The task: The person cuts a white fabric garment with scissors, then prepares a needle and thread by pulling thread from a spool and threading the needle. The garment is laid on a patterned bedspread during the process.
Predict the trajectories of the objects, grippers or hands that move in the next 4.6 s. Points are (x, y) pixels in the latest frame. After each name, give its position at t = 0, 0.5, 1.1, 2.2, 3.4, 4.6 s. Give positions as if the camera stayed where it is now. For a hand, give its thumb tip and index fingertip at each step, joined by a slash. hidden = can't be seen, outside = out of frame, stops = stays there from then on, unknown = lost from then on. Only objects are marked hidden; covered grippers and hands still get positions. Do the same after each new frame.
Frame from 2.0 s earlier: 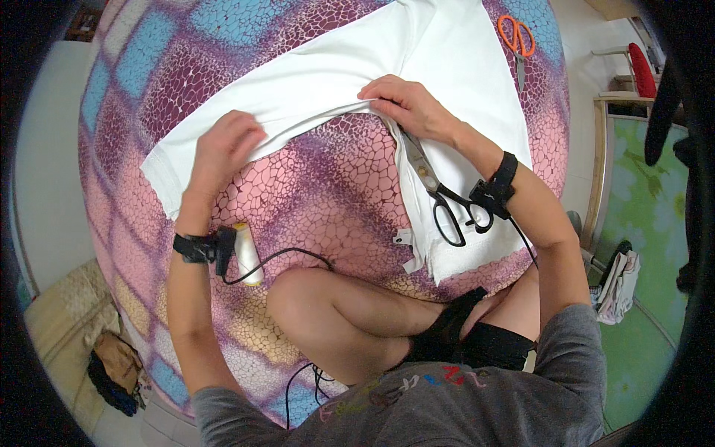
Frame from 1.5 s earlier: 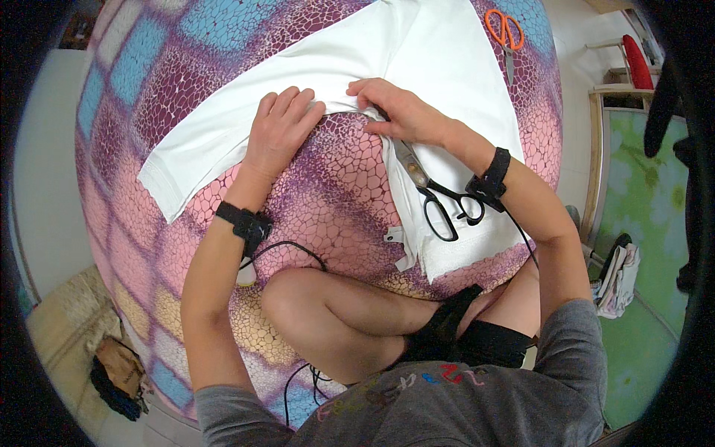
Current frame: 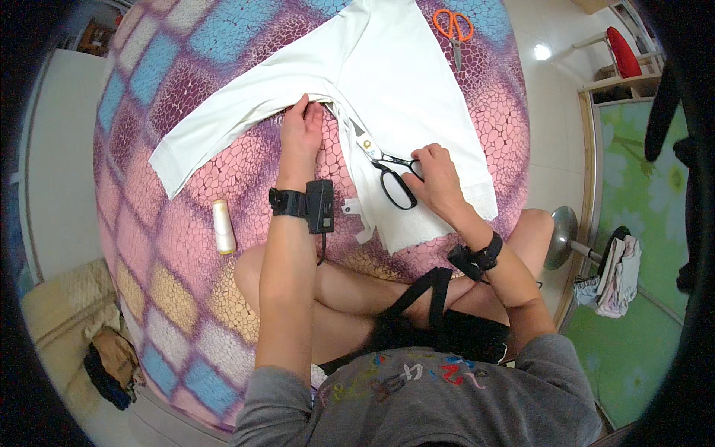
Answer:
large black-handled scissors: (372, 151) (372, 153) (370, 152) (373, 163) (366, 152) (375, 136)
left hand: (319, 106)/(315, 100) (315, 97)/(313, 102) (310, 100)/(317, 110) (390, 165)/(370, 183) (241, 150)/(243, 139) (187, 181)/(189, 178)
right hand: (408, 177)/(415, 156) (410, 177)/(420, 159) (404, 189)/(414, 179) (395, 194)/(397, 185) (387, 169)/(403, 187) (420, 134)/(440, 152)

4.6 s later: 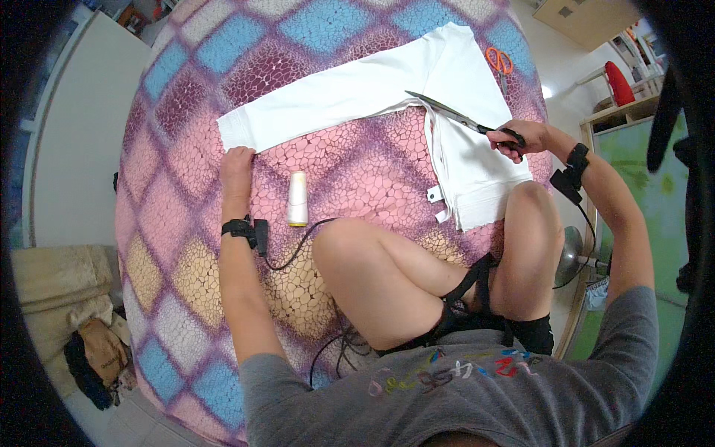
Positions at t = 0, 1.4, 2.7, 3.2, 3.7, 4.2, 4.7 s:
large black-handled scissors: (469, 123) (464, 120) (458, 111) (458, 111) (455, 110) stops
white long-sleeved garment: (427, 84) (423, 101) stops
left hand: (250, 155)/(253, 153) (407, 110)/(410, 116) (413, 111)/(417, 114) (411, 113)/(413, 115) (409, 112)/(411, 113) (412, 110)/(411, 108) (414, 110)/(413, 110)
right hand: (488, 132)/(498, 150) (495, 125)/(504, 141) (490, 112)/(501, 127) (489, 112)/(507, 129) (484, 106)/(502, 127) (480, 110)/(498, 130) (482, 111)/(497, 125)

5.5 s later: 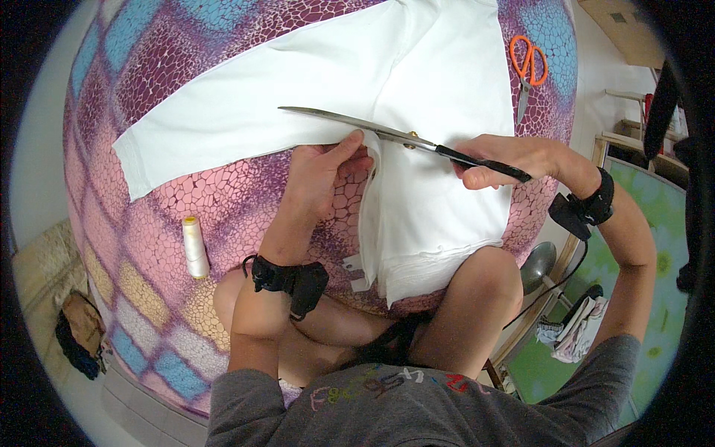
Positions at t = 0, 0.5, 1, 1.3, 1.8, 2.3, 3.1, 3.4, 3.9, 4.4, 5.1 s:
large black-handled scissors: (416, 141) (419, 137) (422, 134) (423, 133) (422, 133) (419, 134) (422, 132) stops
white long-sleeved garment: (385, 106) (383, 107) (385, 108) (387, 108) (384, 108) (382, 107) (387, 100) (385, 89) (375, 88) (351, 90) (380, 96)
left hand: (356, 134)/(358, 129) (358, 135)/(358, 130) (335, 130)/(344, 131) (336, 136)/(348, 133) (353, 136)/(362, 142) (329, 133)/(344, 136) (339, 132)/(352, 138) (342, 133)/(346, 136) (332, 132)/(338, 134) stops
right hand: (463, 183)/(474, 181) (465, 178)/(492, 175) (471, 175)/(498, 168) (471, 172)/(499, 168) (477, 176)/(496, 162) (473, 172)/(491, 171) (489, 136)/(494, 125) (320, 43)/(322, 33) (313, 42)/(317, 32) (284, 52)/(274, 34) (484, 136)/(482, 114)

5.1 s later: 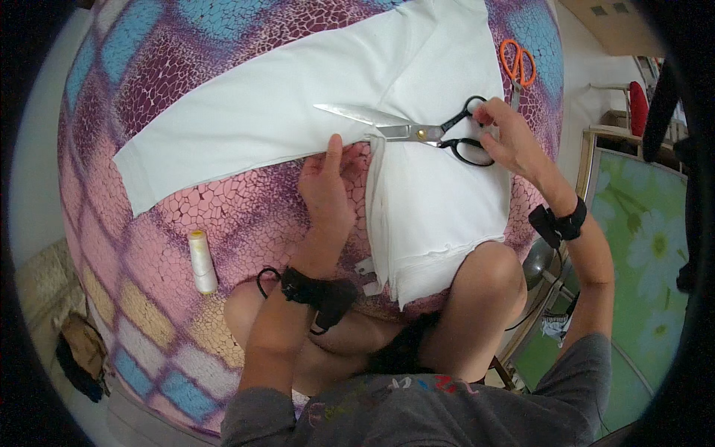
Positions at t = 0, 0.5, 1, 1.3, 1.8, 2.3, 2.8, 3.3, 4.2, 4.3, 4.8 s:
large black-handled scissors: (422, 132) (414, 132) (421, 141) (415, 143) (409, 152) (409, 149) (418, 144) (424, 143) (430, 143) stops
white long-sleeved garment: (385, 103) (396, 103) (403, 113) (403, 113) (403, 113) (403, 113) (391, 114) (391, 114) (388, 107) stops
left hand: (336, 140)/(342, 142) (334, 135)/(335, 143) (388, 190)/(377, 177) (453, 183)/(462, 157) (448, 173)/(453, 162) (379, 168)/(378, 169) (334, 143)/(345, 142) (333, 142)/(345, 144) (327, 141)/(330, 152) (336, 141)/(337, 150) (353, 142)/(350, 148)
right hand: (481, 137)/(478, 117) (474, 144)/(473, 119) (485, 149)/(485, 128) (482, 169)/(486, 142) (484, 173)/(467, 159) (459, 188)/(451, 166) (471, 170)/(462, 161) (470, 176)/(487, 169) (481, 161)/(495, 165) stops

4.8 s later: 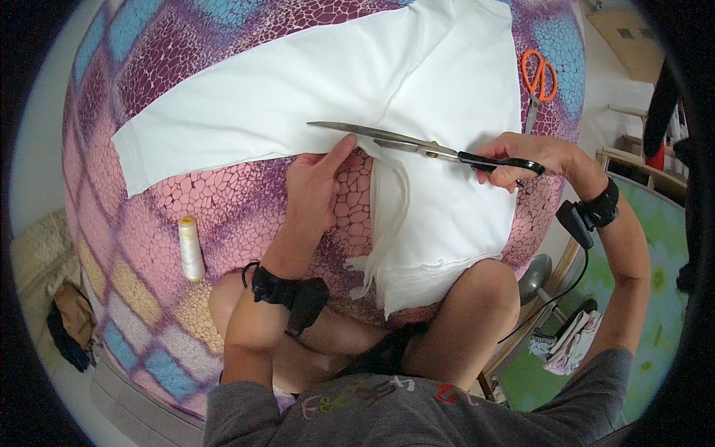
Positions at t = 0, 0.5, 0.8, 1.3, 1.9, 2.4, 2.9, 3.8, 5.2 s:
left hand: (352, 142)/(349, 148) (352, 140)/(349, 143) (360, 143)/(356, 143) (366, 147)/(366, 150) (365, 144)/(367, 149) (367, 144)/(367, 149) (369, 144)/(368, 152) (369, 143)/(369, 151) (368, 143)/(371, 144)
right hand: (484, 183)/(497, 184) (487, 183)/(498, 186) (487, 186)/(499, 186) (484, 190)/(486, 179) (493, 186)/(502, 174) (484, 181)/(499, 173) (480, 172)/(502, 176) (483, 178)/(489, 171) (487, 179)/(502, 173)

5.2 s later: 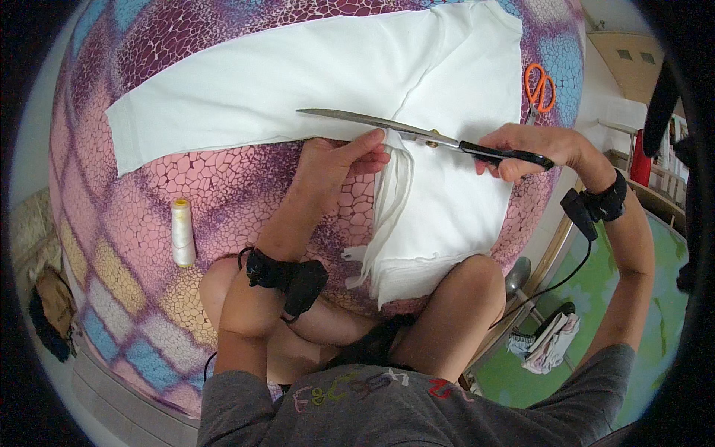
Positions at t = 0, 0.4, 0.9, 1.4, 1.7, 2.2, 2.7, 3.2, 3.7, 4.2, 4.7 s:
large black-handled scissors: (436, 139) (430, 137) (431, 138) (451, 146) (451, 145) (452, 146) (449, 147) (453, 144) (450, 144) (443, 140) (446, 139)
left hand: (376, 134)/(377, 136) (375, 134)/(376, 136) (375, 133)/(375, 137) (372, 131)/(374, 135) (371, 133)/(373, 137) (371, 133)/(372, 138) (373, 135)/(374, 141) (318, 131)/(330, 133) (379, 134)/(379, 141) (381, 136)/(385, 141) (384, 137)/(387, 142)
right hand: (492, 178)/(501, 174) (489, 179)/(494, 173) (495, 186)/(479, 175) (509, 190)/(502, 186) (508, 191)/(515, 186) (510, 198)/(520, 187) (504, 202)/(517, 189) (509, 192)/(525, 186) (504, 201)/(517, 183) (502, 193)/(515, 175) (507, 194)/(519, 174)

